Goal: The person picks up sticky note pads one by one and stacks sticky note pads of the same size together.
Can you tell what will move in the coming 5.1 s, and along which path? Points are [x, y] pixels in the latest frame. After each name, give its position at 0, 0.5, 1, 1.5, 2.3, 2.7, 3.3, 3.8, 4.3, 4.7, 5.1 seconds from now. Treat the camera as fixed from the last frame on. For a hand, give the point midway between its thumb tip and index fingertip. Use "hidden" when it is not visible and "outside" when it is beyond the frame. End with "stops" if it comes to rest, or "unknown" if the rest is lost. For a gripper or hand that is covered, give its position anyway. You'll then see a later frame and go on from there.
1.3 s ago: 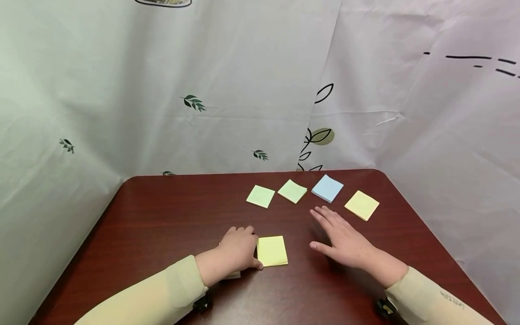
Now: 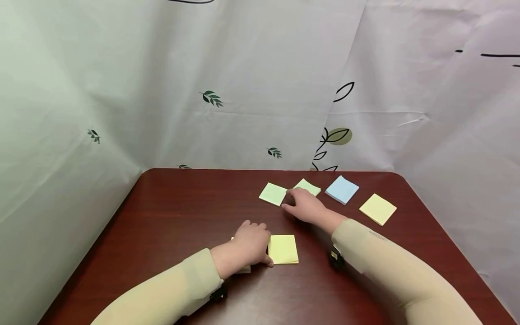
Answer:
light green sticky note pad: [273, 194] [273, 194] [273, 193] [272, 191] [271, 195] [271, 195] [269, 195] [272, 196] [282, 200] [299, 211] [313, 222]
right hand: [282, 200] [272, 191] [272, 195] [272, 191] [271, 194] [269, 197] [267, 195] [273, 193] [282, 197] [296, 203] [311, 217]

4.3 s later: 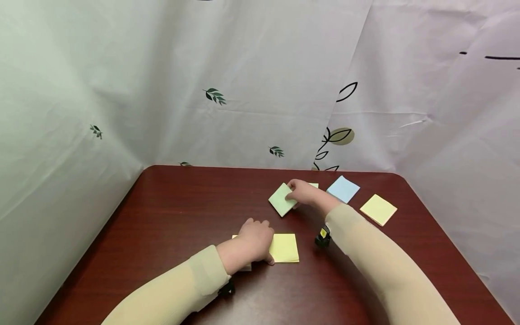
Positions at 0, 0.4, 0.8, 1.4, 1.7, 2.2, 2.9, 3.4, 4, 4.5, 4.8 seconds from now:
light green sticky note pad: [284, 200] [300, 210] [314, 221] [324, 241] [325, 244] [326, 248] [322, 246] stops
right hand: [283, 196] [297, 202] [312, 216] [325, 238] [328, 241] [336, 245] [334, 260] [334, 262] [330, 245] [323, 243] [324, 246]

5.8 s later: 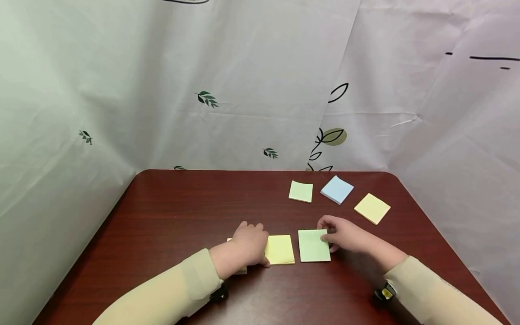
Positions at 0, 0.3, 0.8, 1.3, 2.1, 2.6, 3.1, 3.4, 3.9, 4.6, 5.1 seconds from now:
light green sticky note pad: [314, 246] [313, 240] [295, 244] [288, 247] [288, 249] [283, 249] stops
right hand: [318, 237] [317, 232] [299, 236] [290, 238] [290, 243] [286, 243] [282, 244] stops

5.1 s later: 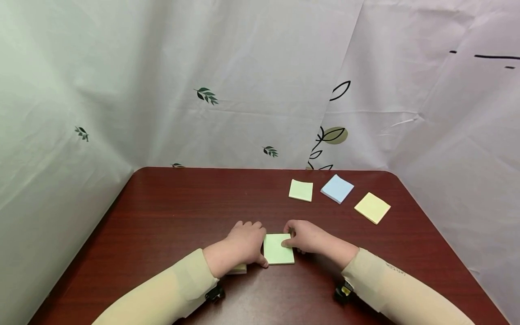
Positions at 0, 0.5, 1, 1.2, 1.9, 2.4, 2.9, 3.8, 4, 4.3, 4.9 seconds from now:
light green sticky note pad: [301, 190] [301, 190] [301, 190] [301, 190] [301, 190] [301, 190] [299, 191] [301, 196] [301, 198] [303, 204] [306, 211]
right hand: [280, 244] [281, 243] [291, 225] [297, 219] [299, 206] [295, 188] [296, 189] [297, 196] [298, 200] [297, 201] [301, 214]

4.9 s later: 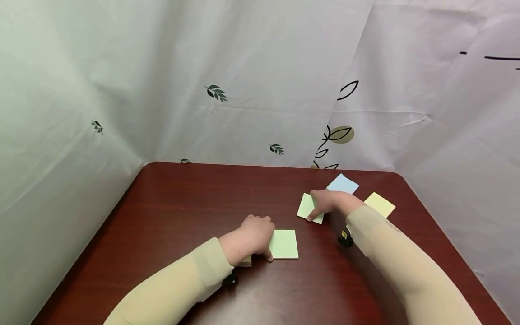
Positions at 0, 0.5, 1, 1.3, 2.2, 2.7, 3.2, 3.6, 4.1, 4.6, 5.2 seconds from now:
light green sticky note pad: [311, 209] [312, 218] [311, 222] [315, 228] [318, 244] stops
right hand: [306, 211] [307, 219] [308, 217] [310, 221] [312, 238] [314, 241] [314, 251] [315, 247] [316, 245] [316, 245] [312, 243]

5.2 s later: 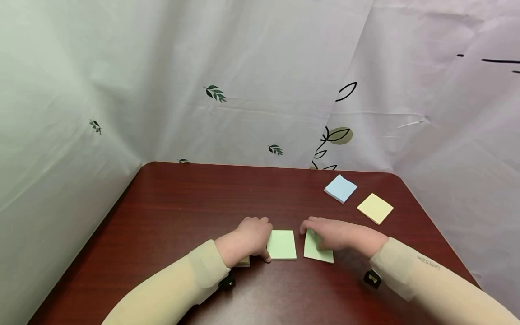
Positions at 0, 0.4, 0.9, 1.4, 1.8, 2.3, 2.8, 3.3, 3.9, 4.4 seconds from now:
light green sticky note pad: [318, 246] [317, 246] [316, 246] [318, 240] [310, 232] [288, 238] [283, 241] stops
right hand: [310, 243] [312, 243] [312, 241] [310, 232] [304, 224] [286, 231] [278, 238] stops

